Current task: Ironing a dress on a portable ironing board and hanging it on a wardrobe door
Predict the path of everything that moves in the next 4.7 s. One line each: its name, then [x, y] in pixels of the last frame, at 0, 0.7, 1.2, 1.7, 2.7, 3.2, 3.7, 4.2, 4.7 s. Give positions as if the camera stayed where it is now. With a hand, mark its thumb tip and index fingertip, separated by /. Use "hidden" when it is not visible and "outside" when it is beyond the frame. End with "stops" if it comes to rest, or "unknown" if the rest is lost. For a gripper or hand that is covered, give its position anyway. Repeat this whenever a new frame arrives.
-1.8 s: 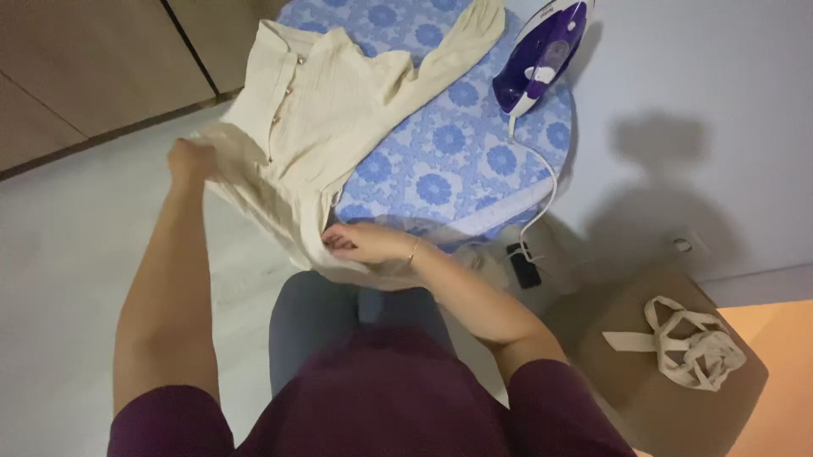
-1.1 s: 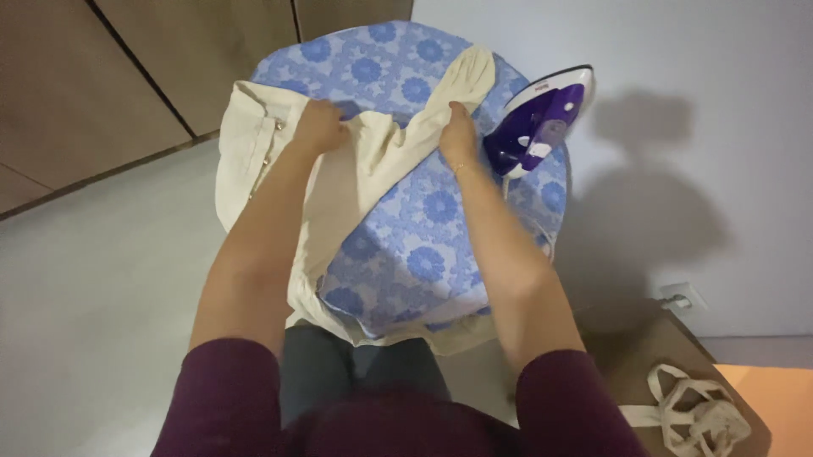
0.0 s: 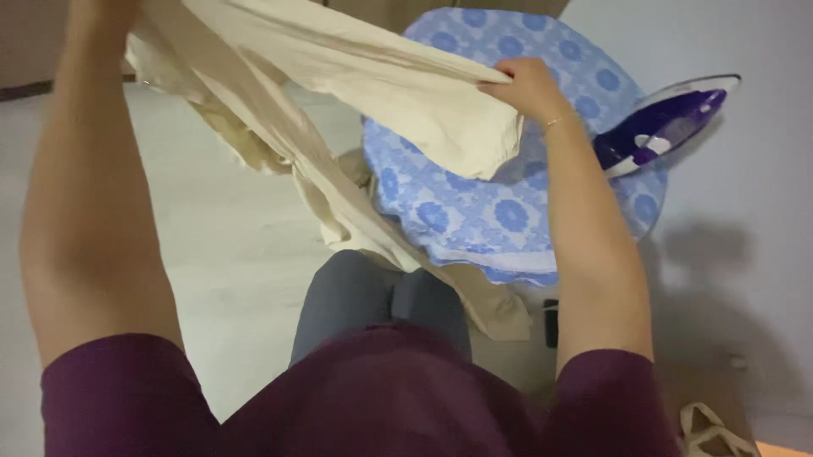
cream long-sleeved dress: [254, 83] [275, 65] [414, 71] [433, 83] [408, 68] [412, 11] [406, 20] [472, 56] [496, 74]
right hand: [479, 86]/[489, 83] [570, 63]/[579, 75] [630, 86]/[624, 78] [604, 90]/[612, 90] [539, 53]/[530, 59] outside outside [569, 174]/[551, 177] [596, 206]/[598, 210]

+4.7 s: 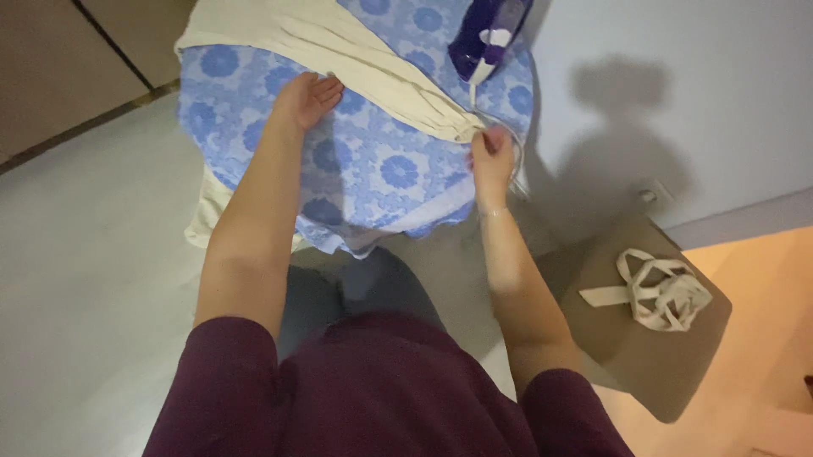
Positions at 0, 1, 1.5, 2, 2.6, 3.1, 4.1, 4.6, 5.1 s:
cream long-sleeved dress: [318, 36] [311, 39] [315, 35] [306, 41] [278, 20] [273, 34] [292, 36] [305, 37] [311, 37]
left hand: [317, 75]/[333, 78] [361, 118]/[354, 117] [412, 146]/[402, 134] [400, 172]/[394, 164] [246, 65]/[259, 76] [244, 59]/[250, 66] [252, 62]/[252, 70] [302, 77]/[300, 86] [347, 114]/[341, 124]
right hand: [477, 134]/[481, 136] [429, 120]/[435, 132] [438, 142]/[442, 127] [431, 168]/[439, 151] [337, 3]/[346, 13] outside outside [356, 31]/[379, 49] [391, 99]/[406, 108]

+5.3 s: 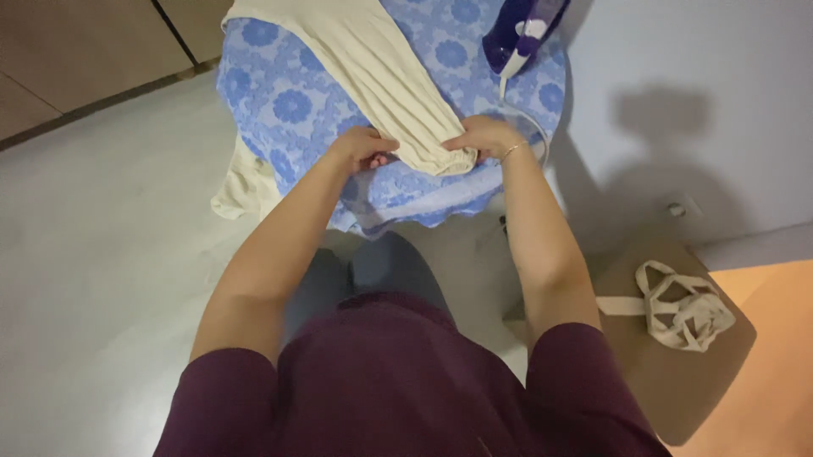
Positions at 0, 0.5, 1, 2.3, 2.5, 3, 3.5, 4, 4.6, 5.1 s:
cream long-sleeved dress: [356, 51] [348, 48] [343, 49] [306, 12] [330, 35] [342, 50] [332, 43] [317, 42] [322, 37] [328, 44]
purple and white steam iron: [523, 32] [523, 32] [534, 9] [332, 58] [359, 84] [384, 111] [376, 107] [357, 28] [367, 15] [376, 30]
left hand: [399, 146]/[392, 147] [389, 150]/[381, 155] [310, 85]/[310, 83] [279, 48]/[279, 45] [282, 40]/[279, 43] [278, 41]/[279, 50] [281, 45]/[280, 46] [277, 49]/[279, 46] [285, 42]/[281, 40] [283, 43]/[280, 43]
right hand: [442, 148]/[451, 140] [463, 117]/[481, 133] [536, 23]/[543, 34] [314, 49]/[341, 23] [341, 76]/[367, 58] [367, 101]/[394, 88] [362, 101]/[388, 84] [340, 7]/outside outside [361, 15]/outside

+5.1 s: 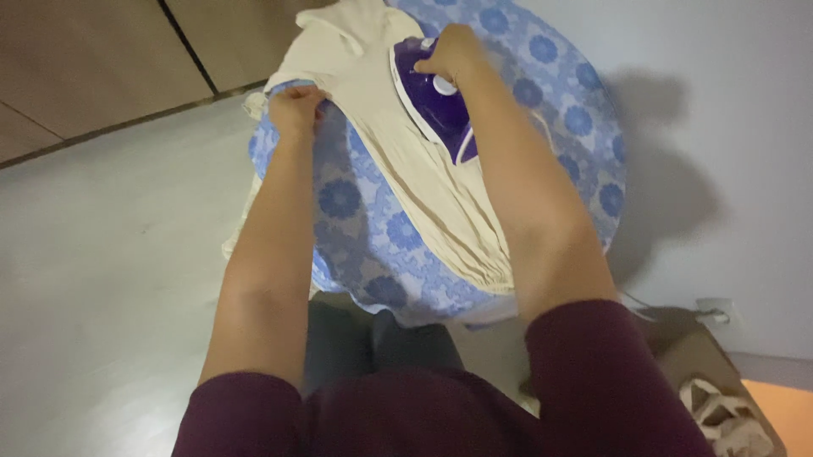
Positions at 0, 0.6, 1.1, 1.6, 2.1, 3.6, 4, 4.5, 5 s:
cream long-sleeved dress: [371, 95] [378, 95] [366, 97] [383, 102] [366, 97] [404, 117] [408, 113] [411, 115] [398, 108]
purple and white steam iron: [432, 98] [449, 118] [423, 94] [454, 141] [434, 145] [479, 179] [476, 139] [483, 173] [459, 155]
left hand: [323, 90]/[320, 91] [327, 93]/[326, 95] [321, 92]/[317, 94] [360, 108]/[354, 131] [364, 130]/[355, 148] [475, 256]/[483, 249] [483, 259]/[489, 245] [456, 248]/[449, 258] [400, 161]/[392, 183]
right hand: [412, 70]/[449, 51] [428, 89]/[462, 76] [401, 64]/[437, 67] [434, 115]/[468, 96] [413, 121]/[445, 108] [460, 156]/[496, 138] [461, 114]/[492, 91] [465, 146]/[500, 144] [443, 129]/[478, 110]

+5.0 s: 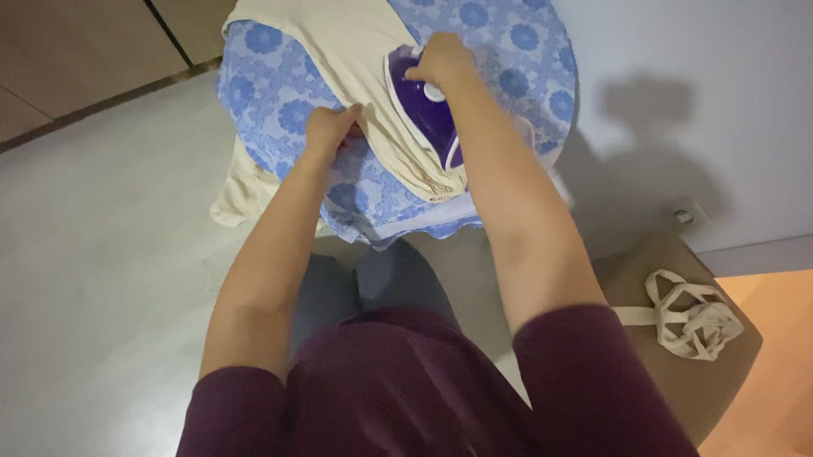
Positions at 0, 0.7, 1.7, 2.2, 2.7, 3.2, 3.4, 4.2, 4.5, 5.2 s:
cream long-sleeved dress: [353, 57] [345, 60] [353, 70] [349, 88] [351, 55] [342, 21] [334, 24] [354, 46] [341, 43] [358, 75]
purple and white steam iron: [423, 104] [408, 92] [415, 123] [403, 113] [404, 122] [394, 85] [381, 69] [418, 85] [391, 47] [414, 74]
left hand: [359, 108]/[355, 132] [344, 125]/[346, 130] [408, 199]/[405, 200] [400, 204]/[405, 193] [331, 150]/[342, 136] [333, 46]/[326, 56] [323, 50]/[317, 67] [307, 55]/[307, 63] [306, 55]/[305, 63] outside
right hand: [403, 77]/[436, 56] [388, 63]/[418, 49] [390, 96]/[425, 91] [378, 83]/[411, 91] [378, 89]/[413, 92] [378, 53]/[404, 51] [366, 40]/[368, 17] [403, 58]/[419, 58] [378, 14]/[394, 9] [398, 47]/[416, 48]

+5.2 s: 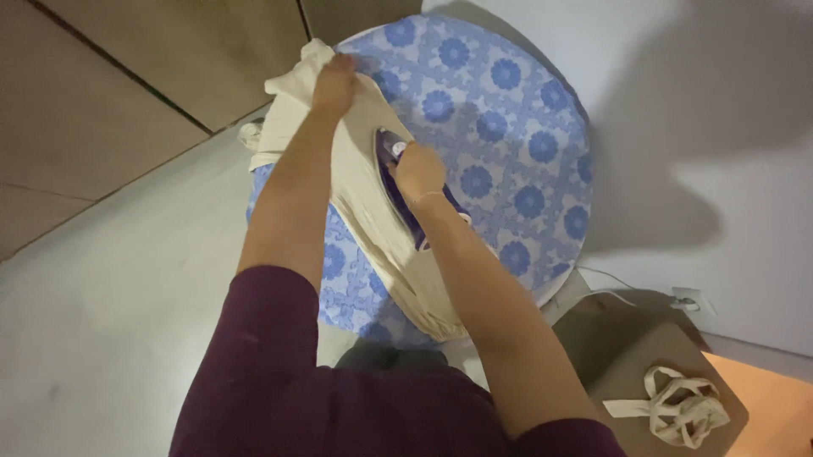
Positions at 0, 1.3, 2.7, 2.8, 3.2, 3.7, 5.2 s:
cream long-sleeved dress: [356, 159] [352, 145] [327, 154] [323, 158] [347, 183] [357, 205] [391, 287]
purple and white steam iron: [406, 187] [404, 167] [378, 153] [384, 174] [361, 147] [349, 142] [384, 198]
left hand: [348, 79]/[354, 62] [328, 160]/[314, 171] [289, 146]/[285, 153] [291, 146]/[290, 154] [286, 149]/[286, 148] [374, 250]/[375, 253] [400, 332]/[383, 347]
right hand: [390, 164]/[408, 158] [392, 148]/[414, 139] [356, 139]/[380, 130] [368, 164]/[352, 139] [347, 143]/[357, 119] [336, 142]/[349, 114] [396, 195]/[376, 185]

